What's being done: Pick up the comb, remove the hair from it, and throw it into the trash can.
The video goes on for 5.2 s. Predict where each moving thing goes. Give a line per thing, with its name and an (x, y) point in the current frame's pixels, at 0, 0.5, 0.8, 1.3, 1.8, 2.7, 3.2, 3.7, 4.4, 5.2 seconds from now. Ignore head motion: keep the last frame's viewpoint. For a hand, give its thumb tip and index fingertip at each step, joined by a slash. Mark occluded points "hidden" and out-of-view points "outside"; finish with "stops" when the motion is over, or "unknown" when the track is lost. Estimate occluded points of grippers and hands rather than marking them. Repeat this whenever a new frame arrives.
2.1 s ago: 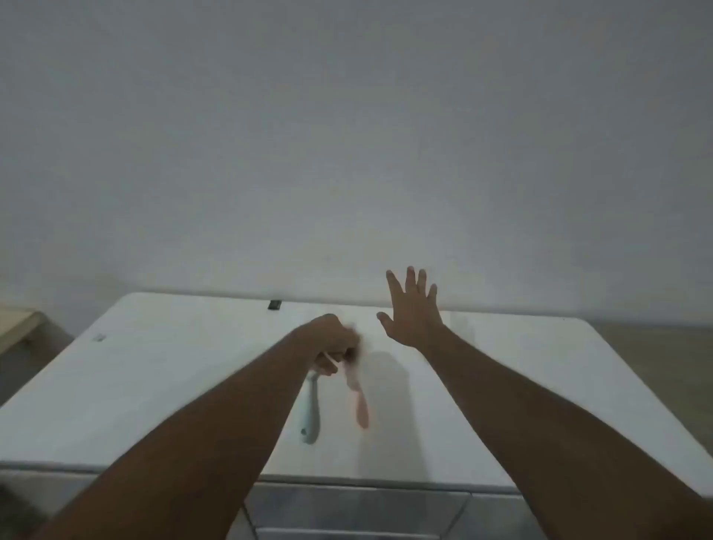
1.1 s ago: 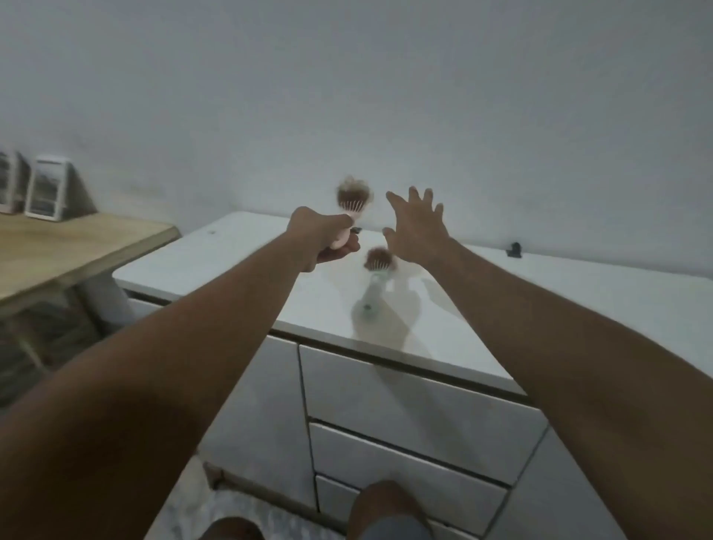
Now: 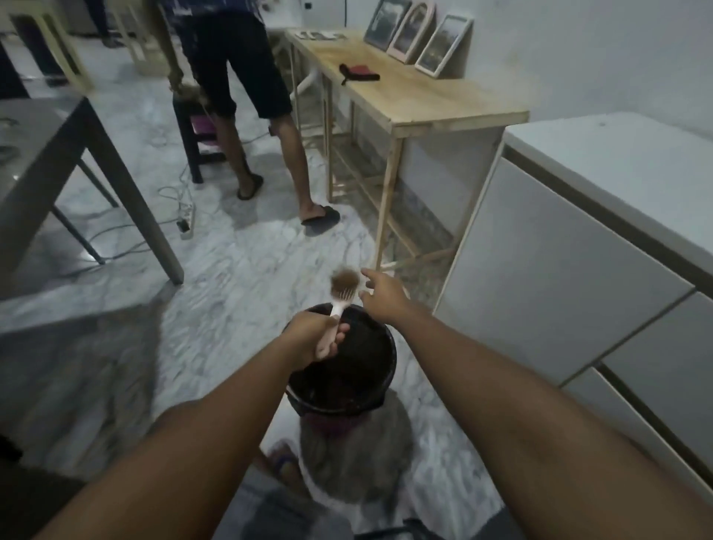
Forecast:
pink hairbrush: (338, 310) (324, 329) (324, 332) (319, 353) (320, 357) (319, 355) (306, 343) (304, 346) (311, 356) (314, 355)
clump of brown hair: (344, 281) (333, 299) (326, 306) (312, 334) (325, 331) (318, 331) (302, 323) (303, 324) (307, 334) (308, 336)
left hand: (335, 324)/(342, 328) (324, 335)/(331, 346) (321, 340)/(331, 345) (316, 360)/(327, 365) (318, 363)/(327, 369) (318, 360)/(326, 366) (303, 349)/(312, 352) (302, 352)/(310, 356) (312, 363)/(320, 365) (315, 366)/(325, 364)
right hand: (362, 294)/(365, 271) (348, 294)/(344, 301) (345, 311)/(344, 313) (388, 309)/(385, 309) (338, 325)/(336, 330) (336, 332)/(352, 302) (348, 337)/(350, 349) (363, 366)/(359, 329) (371, 291)/(367, 294) (353, 304)/(350, 307)

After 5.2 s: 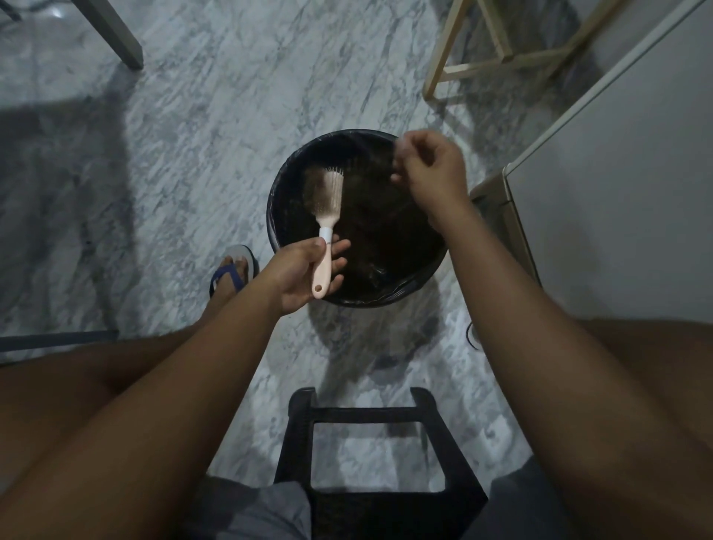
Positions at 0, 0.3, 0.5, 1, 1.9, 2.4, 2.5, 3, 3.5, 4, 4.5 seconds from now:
pink hairbrush: (326, 227) (336, 229) (345, 237) (330, 232) (333, 230) (352, 235) (355, 232) (336, 231) (349, 226) (333, 225) (345, 228)
clump of brown hair: (317, 191) (335, 185) (346, 199) (328, 199) (333, 178) hidden hidden hidden hidden hidden hidden
left hand: (327, 244)/(343, 240) (334, 246)/(347, 242) (341, 254)/(354, 249) (329, 251)/(344, 247) (330, 249)/(347, 243) (345, 252)/(360, 245) (350, 251)/(364, 246) (334, 247)/(349, 244) (342, 244)/(362, 241) (330, 242)/(348, 238) (342, 249)/(359, 243)
right hand: (402, 144)/(397, 150) (385, 175)/(387, 178) (343, 180)/(352, 175) (422, 131)/(419, 135) (438, 135)/(435, 131) (355, 183)/(362, 165) (360, 182)/(366, 174) (436, 104)/(432, 115) (377, 187)/(380, 164) (432, 114)/(409, 135) (359, 164)/(365, 158)

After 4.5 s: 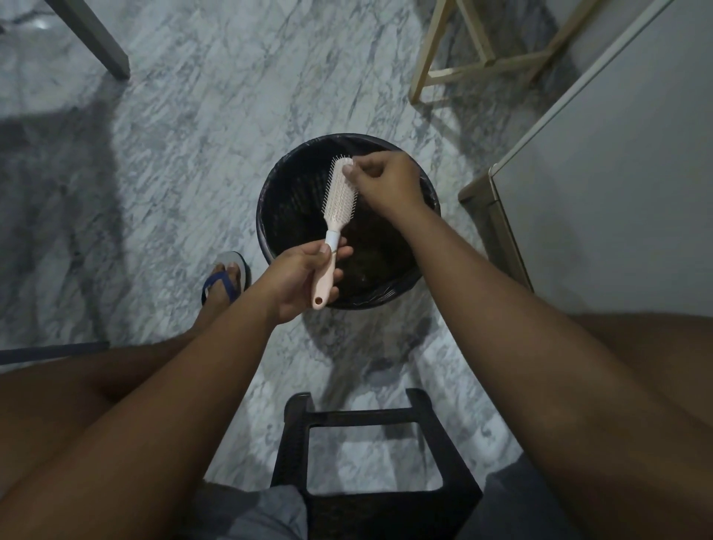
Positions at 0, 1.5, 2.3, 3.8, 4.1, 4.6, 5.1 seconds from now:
pink hairbrush: (334, 230) (332, 222) (335, 223) (346, 235) (335, 225) (338, 216) (333, 229)
left hand: (331, 251)/(348, 245) (326, 240)/(345, 236) (329, 239)/(350, 238) (337, 256)/(354, 249) (330, 245)/(349, 239) (332, 237)/(353, 231) (328, 250)/(347, 244)
right hand: (345, 167)/(352, 161) (340, 196)/(348, 214) (347, 204)/(352, 207) (359, 143)/(363, 168) (373, 165)/(365, 183) (381, 164)/(373, 176) (399, 160)/(389, 160)

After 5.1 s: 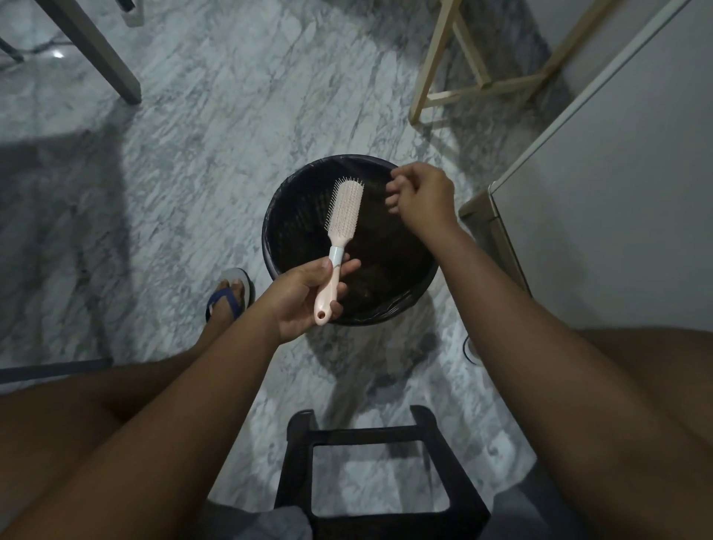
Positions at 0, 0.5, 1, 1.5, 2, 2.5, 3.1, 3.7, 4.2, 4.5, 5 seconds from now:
pink hairbrush: (338, 247) (346, 250) (336, 240) (328, 246) (342, 242) (346, 243) (340, 244) (345, 233) (343, 230) (339, 233) (354, 249)
left hand: (333, 267)/(352, 261) (340, 271)/(357, 263) (332, 259)/(351, 253) (325, 264)/(341, 258) (339, 260)/(355, 254) (343, 263)/(361, 256) (336, 262)/(353, 256) (341, 253)/(357, 242) (341, 250)/(356, 240) (337, 254)/(352, 243) (342, 269)/(362, 261)
right hand: (401, 180)/(392, 180) (353, 169)/(361, 178) (381, 208)/(375, 193) (384, 192)/(378, 203) (343, 208)/(349, 215) (339, 180)/(350, 186) (336, 212)/(363, 225) (360, 194)/(371, 213) (354, 202)/(368, 218) (396, 171)/(384, 185) (368, 159)/(355, 187)

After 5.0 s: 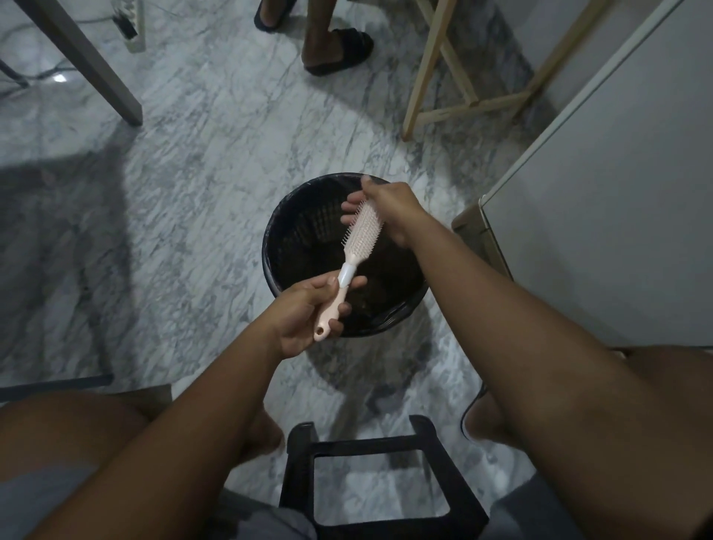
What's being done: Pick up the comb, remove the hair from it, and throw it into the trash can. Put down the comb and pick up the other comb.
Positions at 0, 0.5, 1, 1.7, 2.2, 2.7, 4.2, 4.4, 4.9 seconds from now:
pink hairbrush: (351, 264) (338, 255) (342, 254) (340, 269) (347, 233) hidden hidden hidden hidden
left hand: (339, 283)/(359, 275) (333, 273)/(351, 266) (335, 270)/(352, 265) (337, 284)/(346, 289) (341, 260)/(350, 266) outside unknown
right hand: (362, 179)/(350, 205) (354, 218)/(359, 226) (360, 232)/(359, 206) (365, 279)/(377, 241) (374, 248)/(388, 200) outside unknown

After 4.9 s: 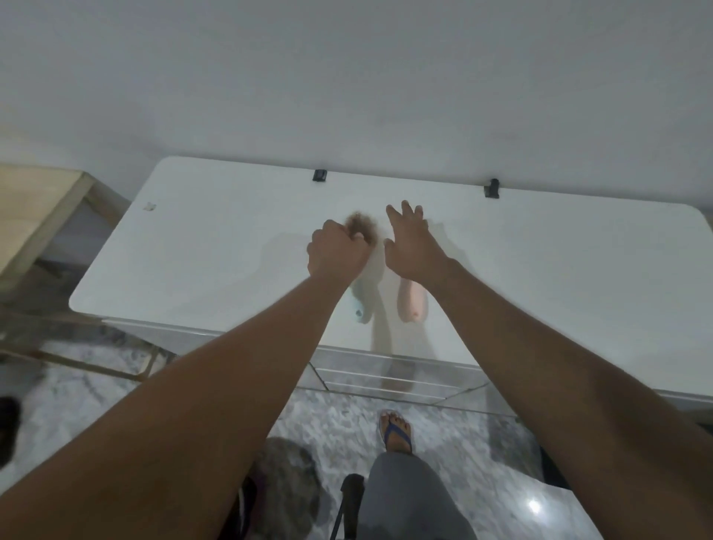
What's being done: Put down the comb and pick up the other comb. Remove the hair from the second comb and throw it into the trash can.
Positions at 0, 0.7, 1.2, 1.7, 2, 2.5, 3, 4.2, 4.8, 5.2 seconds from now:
light blue hairbrush: (363, 278) (354, 258) (206, 294) (66, 500) outside outside outside outside outside outside
clump of brown hair: (362, 227) (356, 228) (202, 251) (39, 462) (89, 532) outside outside (155, 535) outside outside
left hand: (355, 235)/(343, 235) (351, 274)/(350, 273) (221, 306)/(211, 299) (83, 503)/(79, 499) outside outside outside outside outside outside
right hand: (391, 244)/(392, 214) (385, 256)/(382, 223) (250, 280)/(239, 243) (95, 467)/(69, 438) (123, 534)/(101, 510) outside (168, 526)/(169, 528) (163, 495)/(170, 502) outside (164, 490)/(164, 495)

